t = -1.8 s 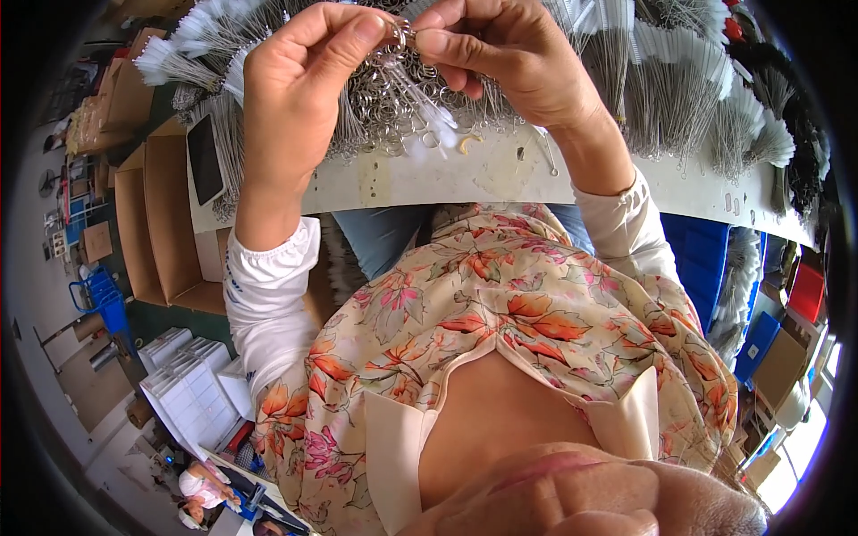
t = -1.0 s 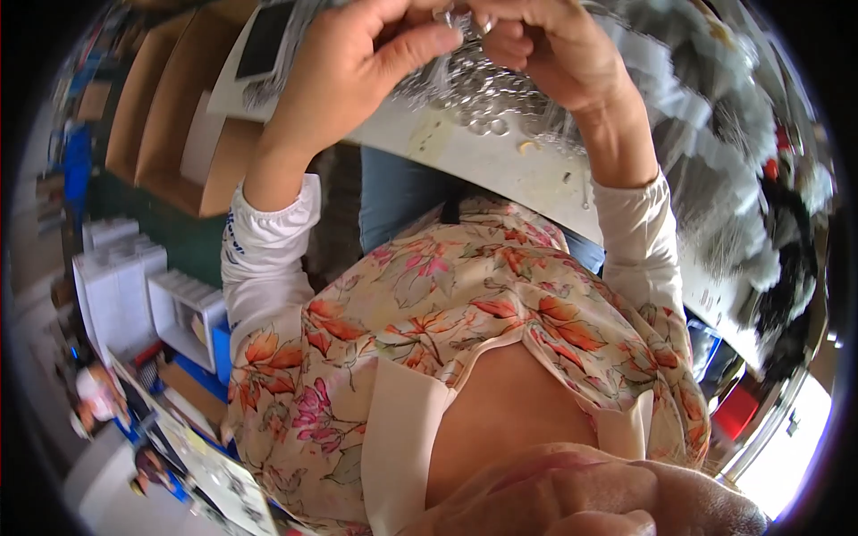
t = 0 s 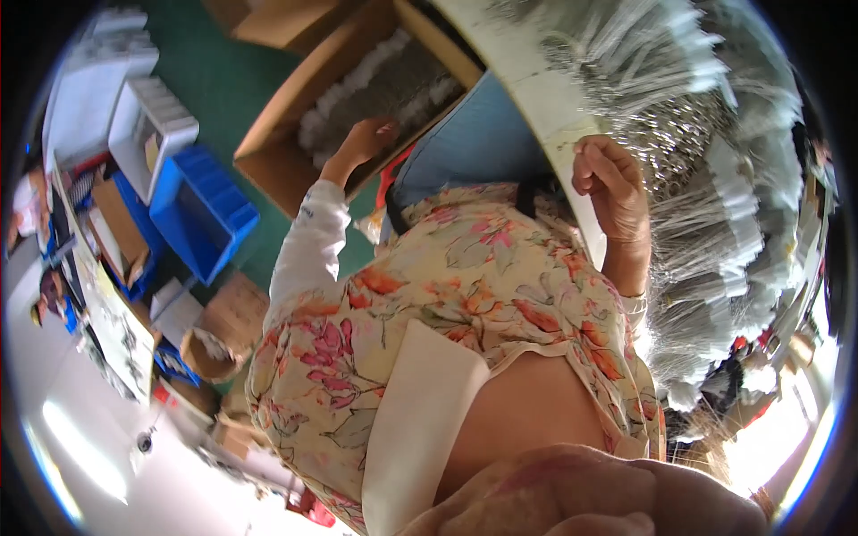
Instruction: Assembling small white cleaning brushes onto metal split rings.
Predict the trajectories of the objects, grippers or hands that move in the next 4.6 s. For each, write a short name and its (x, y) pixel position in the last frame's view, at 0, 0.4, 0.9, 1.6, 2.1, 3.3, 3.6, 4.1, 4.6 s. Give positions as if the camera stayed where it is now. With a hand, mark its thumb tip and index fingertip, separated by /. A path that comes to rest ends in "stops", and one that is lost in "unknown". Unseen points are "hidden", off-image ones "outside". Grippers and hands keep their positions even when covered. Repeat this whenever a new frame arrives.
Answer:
bunch of white wire brushes: hidden hidden hidden hidden hidden outside outside (783, 193) (668, 311)
left hand: (393, 133)/(394, 124) outside outside unknown
right hand: (592, 149)/(576, 148) (730, 216)/(716, 206) (776, 273)/(769, 262) (780, 164)/(772, 173) (798, 320)/(795, 318) (789, 218)/(785, 216) (788, 219)/(789, 224) (759, 216)/(764, 184) (720, 307)/(717, 294)

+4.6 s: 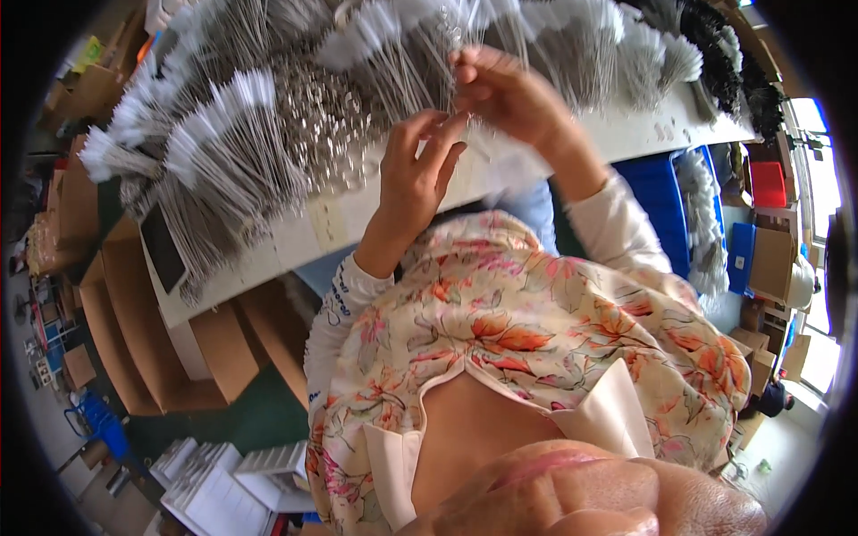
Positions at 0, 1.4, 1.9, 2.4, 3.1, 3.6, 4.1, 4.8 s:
bunch of white wire brushes: (483, 127) (430, 179) (456, 195) (509, 146) (509, 140) (415, 192) (382, 190) (436, 186)
metal split ring: hidden (372, 179) (391, 185) (385, 195) (383, 211) (380, 200) (357, 174) (360, 208)
left hand: (458, 144)/(463, 119) (344, 162)/(364, 154) (377, 165)/(375, 149) (365, 179)/(374, 160) (374, 209)/(372, 177) (373, 195)/(356, 167) (344, 174)/(338, 143) (235, 137)/(228, 146)
right hand: (476, 51)/(457, 60) (416, 170)/(409, 168) (405, 196)/(395, 186) (417, 200)/(398, 192) (409, 217)/(396, 205) (400, 174)/(394, 184) (376, 183)/(376, 181) (377, 66)/(384, 57)

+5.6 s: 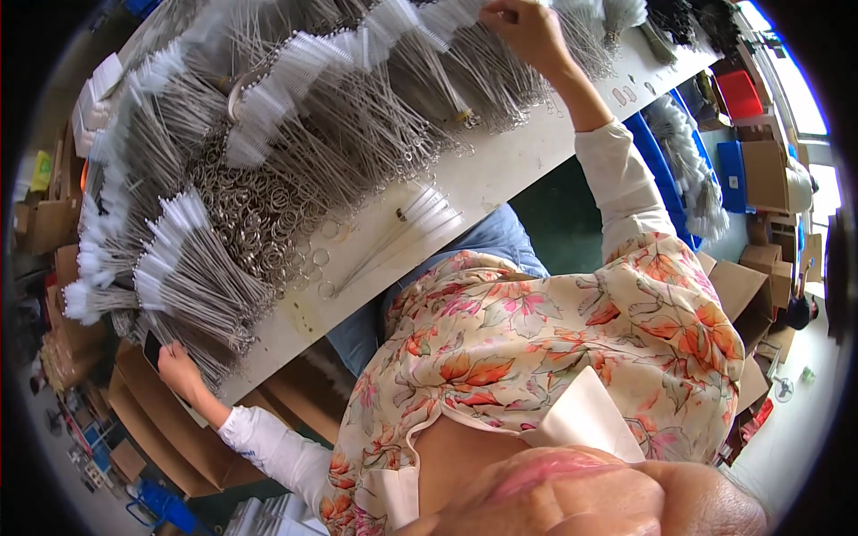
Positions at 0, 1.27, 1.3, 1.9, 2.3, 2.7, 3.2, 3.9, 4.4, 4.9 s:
bunch of white wire brushes: (395, 239) (395, 239) (395, 239) (395, 239) (395, 239) (395, 239) (395, 239) (402, 238) (371, 287) (381, 304)
metal split ring: (326, 289) (326, 289) (326, 289) (326, 289) (326, 289) (326, 289) (325, 286) (321, 297) (328, 304) (345, 309)
bunch of thin white wire brushes: hidden (153, 343) (154, 342) (276, 320) (382, 244) (358, 266) (597, 108) (365, 295) (332, 302) (365, 288)
left hand: (174, 341)/(175, 347) (181, 358)/(189, 338) (181, 361)/(189, 339) (312, 225)/(299, 218) (384, 244)/(367, 228) (369, 313)/(325, 253) (319, 291)/(303, 291) (308, 314)/(307, 300) (315, 324)/(300, 306) (253, 340)/(246, 328)
right hand: (486, 14)/(491, 15) (619, 8)/(619, 12) (622, 3)/(622, 7) (341, 223)/(297, 200) (350, 157)/(329, 182) (357, 270)/(353, 269) (516, 145)/(508, 134) (353, 298)/(348, 292) (329, 303)/(333, 307) (362, 287)/(362, 284)

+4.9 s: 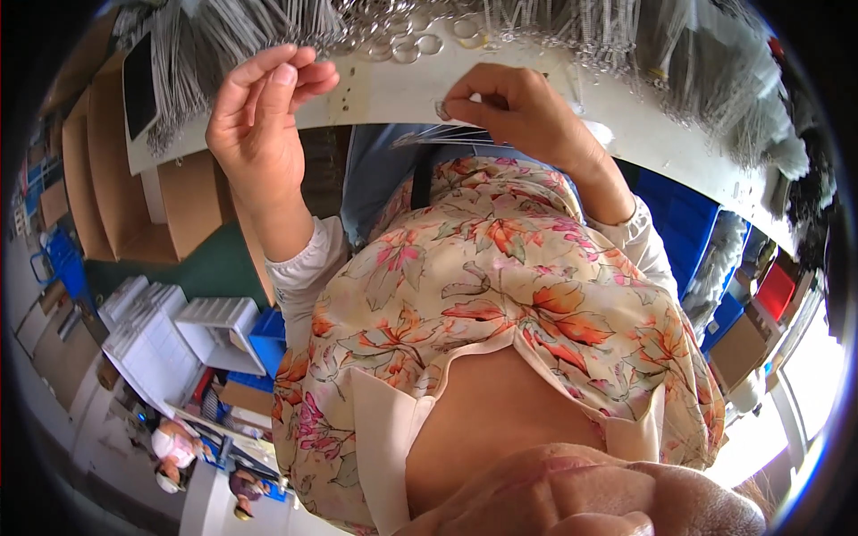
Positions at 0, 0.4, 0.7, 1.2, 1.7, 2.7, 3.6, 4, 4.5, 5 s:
bunch of white wire brushes: (469, 135) (469, 135) (441, 138) (449, 125) (500, 32) outside (330, 119) (179, 303) (181, 231) (300, 190)
metal split ring: (426, 116) (417, 129) (412, 137) (410, 119) outside outside outside (182, 144) (181, 202) hidden
bunch of thin white wire brushes: (453, 113) (457, 126) (457, 151) (469, 134) (496, 60) outside (361, 91) (177, 226) (278, 194) (304, 188)
left hand: (281, 70)/(287, 49) (401, 165)/(396, 137) (412, 142)/(406, 136) (400, 107)/(426, 91) (435, 18)/outside unknown
right hand: (454, 110)/(451, 107) (459, 122)/(457, 115) (461, 148)/(455, 140) (475, 134)/(465, 137) (510, 51)/(479, 61) outside (340, 26)/(323, 20) (295, 107)/(282, 85) (168, 169)/(193, 192) (373, 134)/(368, 132)

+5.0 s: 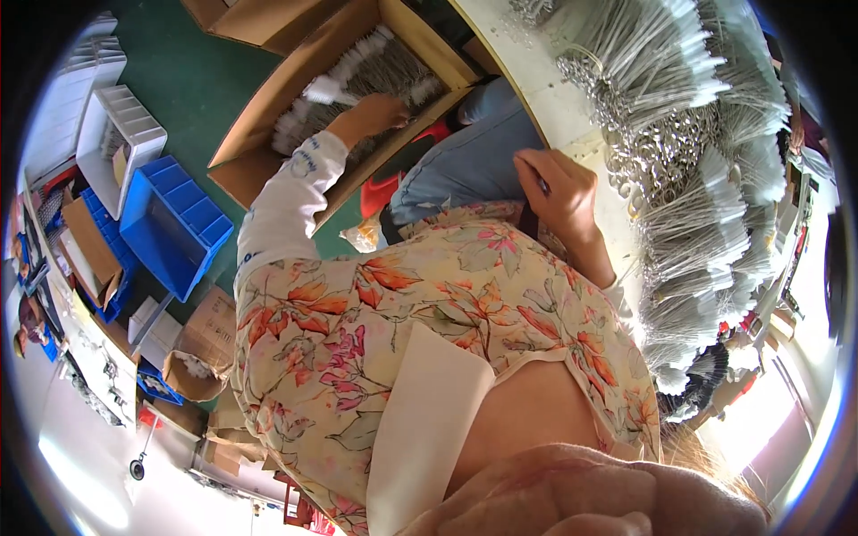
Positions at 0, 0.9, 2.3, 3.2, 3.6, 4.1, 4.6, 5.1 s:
left hand: (400, 126)/(401, 119) (410, 102)/(408, 83) (341, 175)/(341, 169) (279, 112)/(275, 106) unknown
right hand: (523, 162)/(525, 159) (533, 179)/(530, 170) (509, 179)/(507, 173) (463, 143)/(462, 140) (580, 177)/(582, 173) (748, 211)/(745, 210) (732, 120)/(732, 126) (747, 279)/(743, 280)

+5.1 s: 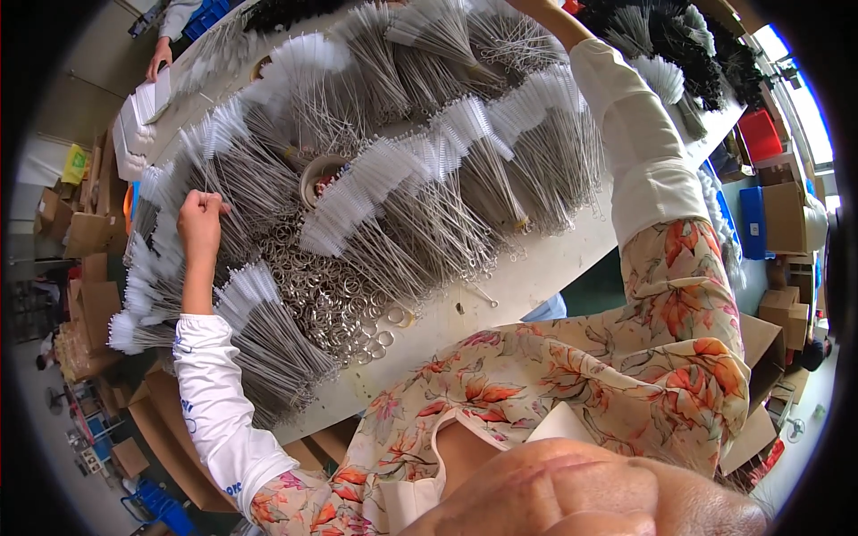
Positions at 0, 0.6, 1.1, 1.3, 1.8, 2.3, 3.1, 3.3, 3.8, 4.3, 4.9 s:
bunch of white wire brushes: (174, 176) (173, 228) (205, 345) (224, 371) (246, 340) (387, 392) (501, 319) (545, 272) (503, 299) (405, 350) (425, 341)
metal split ring: hidden hidden hidden hidden hidden hidden hidden hidden (308, 273) (336, 335) (340, 378)
left hand: (215, 194)/(213, 203) (193, 272)/(183, 243) (233, 375)/(250, 360) (251, 400)/(266, 387) (269, 362)/(267, 339) (346, 331)/(335, 334) (419, 361)/(408, 353) (340, 267)/(332, 260) (309, 272)/(302, 275) (323, 335)/(328, 320) (341, 380)/(325, 363)
right hand: outside outside (385, 2)/(381, 1) (372, 29)/(379, 15) (262, 58)/(265, 78) (346, 285)/(330, 293) (447, 347)/(445, 343) (469, 309)/(472, 302) (424, 308)/(419, 308) (358, 362)/(352, 354) (364, 395)/(358, 391)

